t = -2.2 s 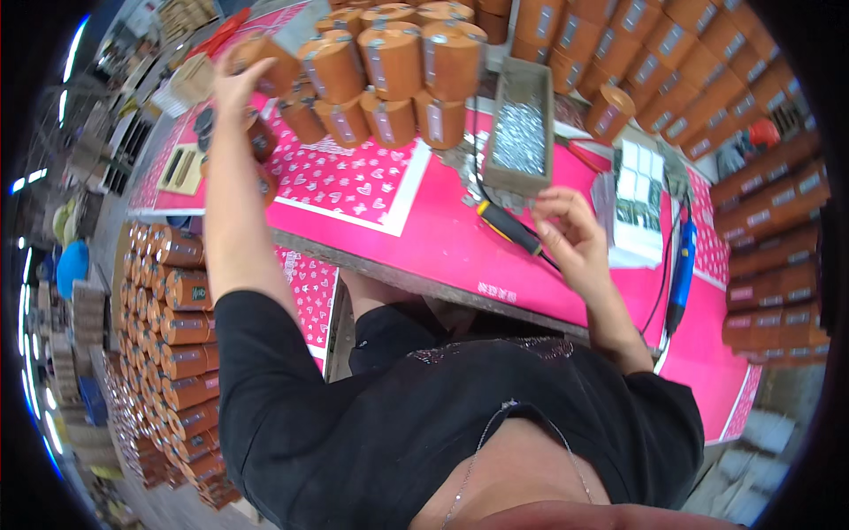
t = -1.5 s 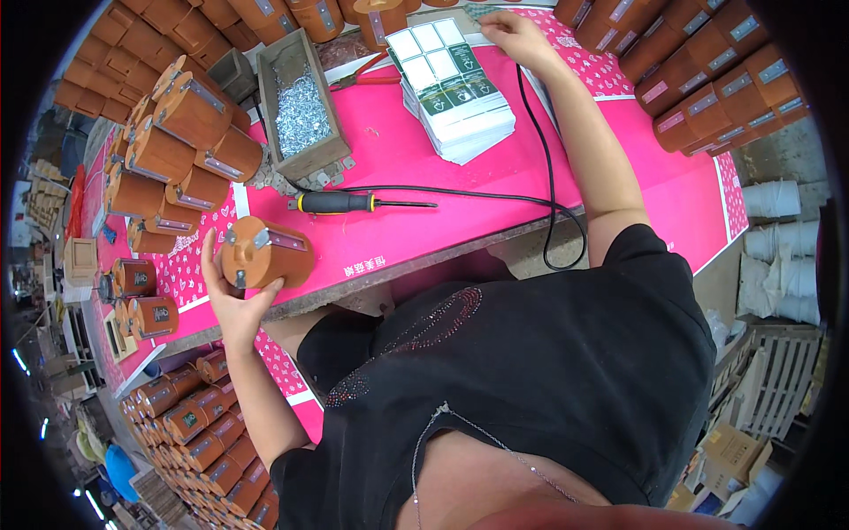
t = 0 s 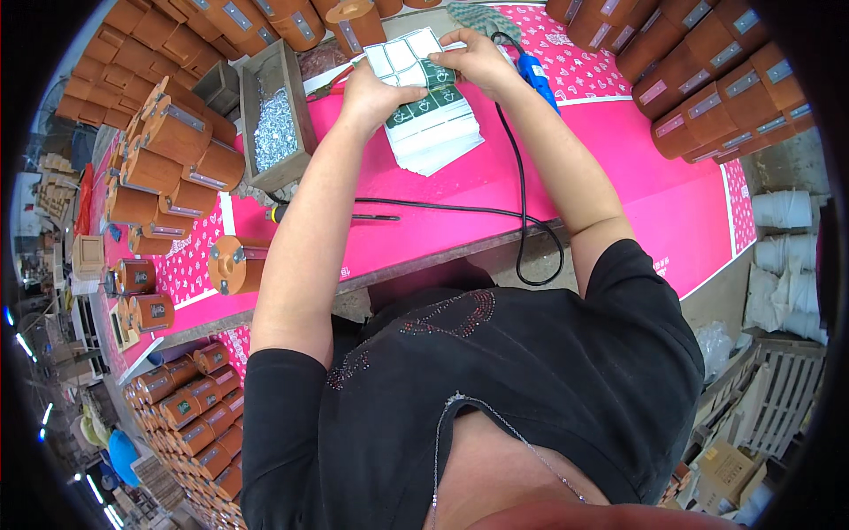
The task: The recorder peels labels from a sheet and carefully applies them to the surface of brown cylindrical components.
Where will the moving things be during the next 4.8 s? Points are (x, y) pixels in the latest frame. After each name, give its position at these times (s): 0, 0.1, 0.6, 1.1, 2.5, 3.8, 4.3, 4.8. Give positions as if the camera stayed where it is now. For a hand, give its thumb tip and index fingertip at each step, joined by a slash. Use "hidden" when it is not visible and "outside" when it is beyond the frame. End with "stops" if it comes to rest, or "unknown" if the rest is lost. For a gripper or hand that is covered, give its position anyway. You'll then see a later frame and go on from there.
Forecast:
white backing sheet with green labels: (414, 73) (413, 75) (414, 71) (413, 65) (413, 70) (413, 66) (417, 94) (417, 94)
green label sticker: (438, 73) (437, 73) (433, 63) (435, 64) (431, 66) (433, 68) (486, 30) (326, 163)
left hand: (424, 91)/(405, 62) (423, 90)/(396, 61) (412, 86)/(384, 64) (422, 82)/(370, 55) (420, 84)/(392, 61) (420, 75)/(392, 57) (365, 62)/(327, 59) (321, 183)/(331, 179)
right hand: (429, 56)/(437, 44) (426, 56)/(436, 44) (428, 72)/(438, 47) (430, 63)/(440, 46) (438, 85)/(441, 80) (449, 71)/(451, 65) (491, 47)/(491, 42) (347, 196)/(332, 184)

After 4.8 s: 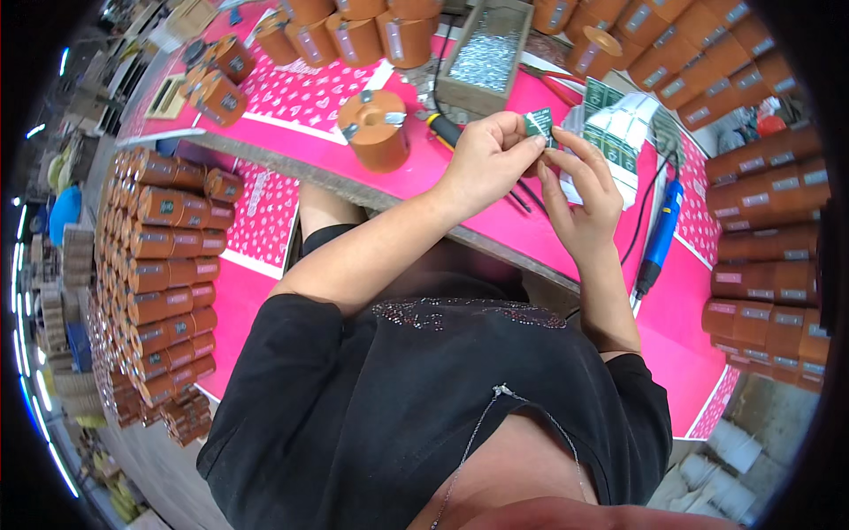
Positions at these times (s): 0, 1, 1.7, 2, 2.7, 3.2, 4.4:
brown wooden cylinder with metal strips: (375, 130) (386, 130) (385, 177) (388, 177) (389, 178) (386, 178) (392, 173)
green label sticker: (539, 127) (454, 146) (397, 177) (402, 178) (400, 177) (396, 180) (401, 171)
left hand: (546, 140)/(549, 143) (394, 150)/(385, 98) (354, 162)/(374, 134) (367, 172)/(373, 133) (386, 185)/(373, 135) (385, 191)/(370, 136) (388, 194)/(377, 124)
right hand: (550, 166)/(558, 149) (469, 137)/(479, 133) (391, 168)/(404, 164) (390, 170)/(406, 167) (392, 171)/(410, 167) (396, 165)/(426, 136) (396, 115)/(395, 108)

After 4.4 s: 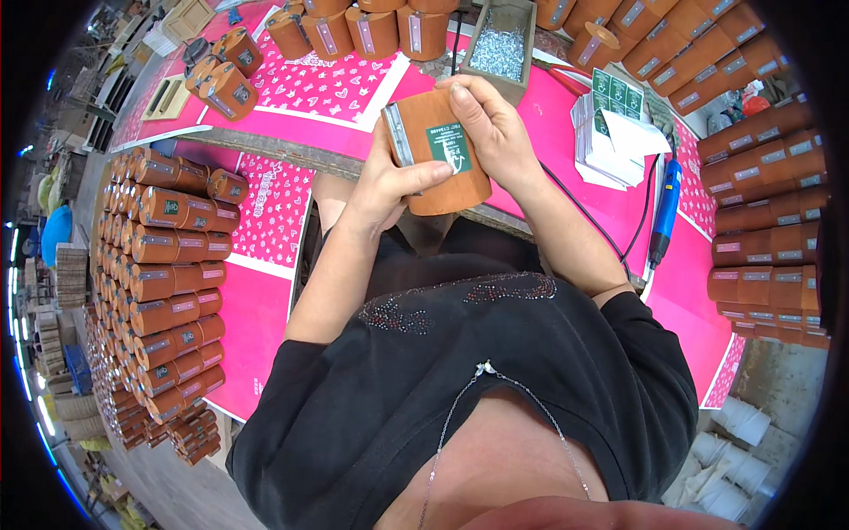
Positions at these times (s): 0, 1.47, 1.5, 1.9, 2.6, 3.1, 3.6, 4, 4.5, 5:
brown wooden cylinder with metal strips: (438, 151) (260, 65) stops
brown wooden cylinder with metal strips: hidden (275, 3) (277, 3) (259, 4) (441, 137) stops
white backing sheet with green labels: (633, 136) (633, 136) (633, 136) (633, 136) (633, 136) (627, 137) (605, 102) (610, 105) (605, 109) (597, 116)
green label sticker: (448, 148) (261, 76) stops
green label sticker: hidden hidden hidden hidden hidden hidden (587, 122) (593, 124) (584, 130) (569, 139)
green label sticker: hidden hidden hidden hidden hidden hidden (606, 130) (611, 132) (606, 140) (598, 153)
left hand: (447, 165)/(421, 104) (348, 140)/(329, 120) (349, 139)/(329, 119) (350, 140)/(331, 120) (374, 134)/(348, 107) (484, 131)/(452, 67) (599, 116)/(586, 77) (610, 115)/(602, 97) (609, 134)/(601, 97) (570, 160)/(568, 145)
right hand: (453, 93)/(441, 89) (273, 29)/(265, 9) (280, 28)/(272, 9) outside (465, 157)/(438, 126) (663, 157)/(666, 129) (629, 78)/(631, 77) (629, 103)/(626, 96) (760, 103)/(761, 94) (618, 105)/(639, 85)

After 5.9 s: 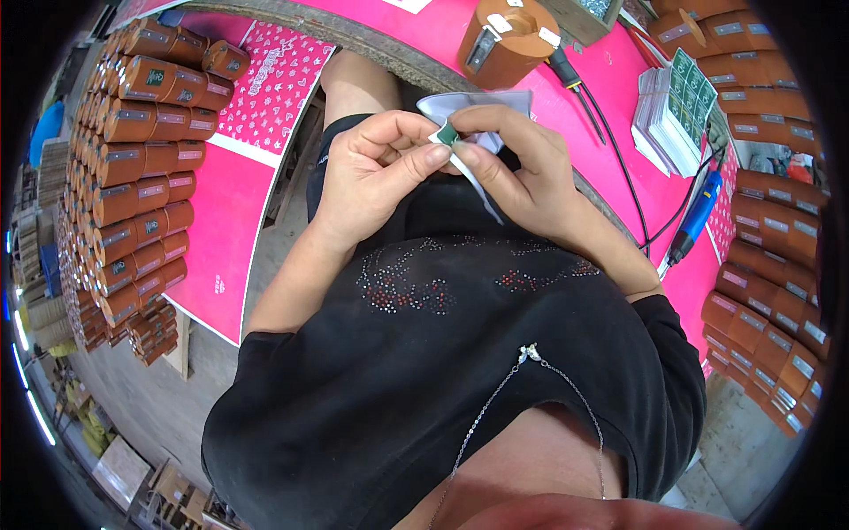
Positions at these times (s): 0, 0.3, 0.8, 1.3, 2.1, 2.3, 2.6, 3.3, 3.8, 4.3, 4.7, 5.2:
brown wooden cylinder with metal strips: (508, 41) (508, 41) (508, 41) (508, 41) (508, 41) (508, 41) (508, 41) (507, 37) (508, 92) (510, 103) stops
white backing sheet with green labels: (475, 117) (464, 97) (469, 101) (419, 158) (429, 181) (421, 183) (424, 205) (427, 110) (424, 183) (423, 196) (427, 199) (426, 204)
green label sticker: (447, 134) (439, 127) (441, 133) (442, 121) (464, 72) (455, 91) (488, 130) (541, 95) (514, 97) (513, 110) stops
left hand: (438, 147)/(448, 136) (430, 137)/(433, 128) (432, 138)/(433, 129) (350, 99)/(362, 103) (492, 86)/(477, 94) (472, 91)/(477, 94) (502, 139)/(504, 130) (504, 63)/(486, 19) (491, 72)/(490, 71) (493, 111)/(489, 70) (518, 130)/(499, 69) (519, 134)/(499, 70)
right hand: (460, 150)/(465, 125) (449, 141)/(455, 117) (459, 142)/(457, 127) (481, 117)/(460, 123) (492, 108)/(499, 86) (500, 123)/(513, 95) (521, 123)/(531, 109) (564, 84)/(567, 83) (538, 77)/(546, 78) (532, 92)/(548, 94) (537, 96)/(550, 99) (535, 101)/(552, 98)

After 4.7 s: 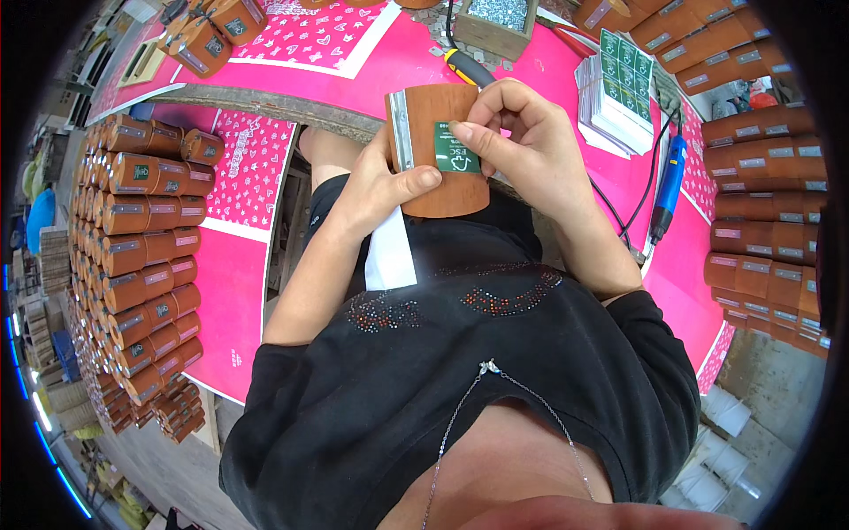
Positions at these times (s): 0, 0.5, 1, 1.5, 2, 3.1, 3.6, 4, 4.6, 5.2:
brown wooden cylinder with metal strips: (438, 150) (439, 154) (442, 157) (440, 159) (441, 155) (228, 46) stops
white backing sheet with green labels: (390, 250) (390, 255) (393, 258) (391, 261) (392, 259) (248, 189) (232, 156) (319, 94) (344, 91) (369, 94)
green label sticker: (456, 147) (455, 151) (459, 152) (458, 152) (450, 147) hidden (229, 58) stops
green label sticker: hidden hidden hidden hidden hidden hidden (227, 177) (313, 132) (359, 127) (391, 102)
left hand: (444, 173)/(429, 116) (447, 175)/(428, 117) (460, 184)/(436, 123) (458, 186)/(431, 121) (447, 180)/(433, 118) (148, 213)/(162, 167) (124, 247)/(122, 162) (201, 136)/(225, 102) (350, 130)/(351, 121) (366, 101)/(382, 97)
right hand: (458, 135)/(472, 132) (456, 140)/(472, 131) (460, 137)/(476, 133) (458, 137)/(474, 135) (456, 103)/(489, 55) (237, 66)/outside (263, 122)/(263, 140) (337, 69)/(343, 35) (373, 97)/(364, 63) (407, 111)/(384, 93)

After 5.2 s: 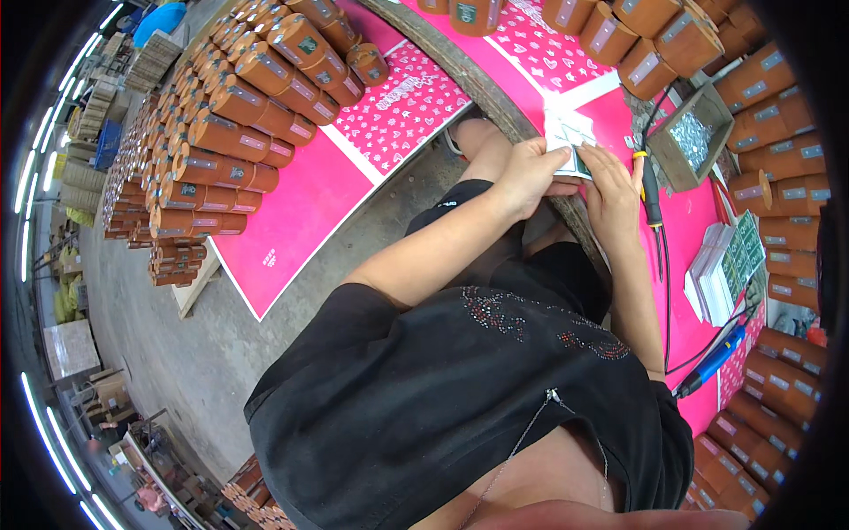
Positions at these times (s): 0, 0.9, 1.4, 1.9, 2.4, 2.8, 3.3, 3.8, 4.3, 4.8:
white backing sheet with green labels: (569, 140) (574, 140) (583, 153) (538, 139) (462, 154) (469, 141) (456, 146) (464, 147) (475, 145) (492, 131)
green label sticker: (581, 160) (575, 164) (579, 185) (523, 177) (468, 172) (477, 163) (470, 183) (478, 166) (491, 171) (496, 172)
left hand: (565, 145)/(575, 149) (568, 176)/(572, 168) (571, 189)/(574, 179) (506, 132)/(512, 129) (435, 168)/(427, 134) (448, 182)/(454, 182) (460, 168)/(450, 173) (484, 168)/(457, 184) (488, 163)/(468, 173) (488, 157)/(466, 168)
right hand: (588, 176)/(583, 149) (578, 185)/(583, 171) (586, 195)/(590, 183) (562, 165)/(555, 164) (477, 154)/(475, 160) (487, 149)/(485, 154) (472, 171)/(468, 174) (496, 155)/(487, 139) (498, 156)/(490, 148) (501, 155)/(499, 158)

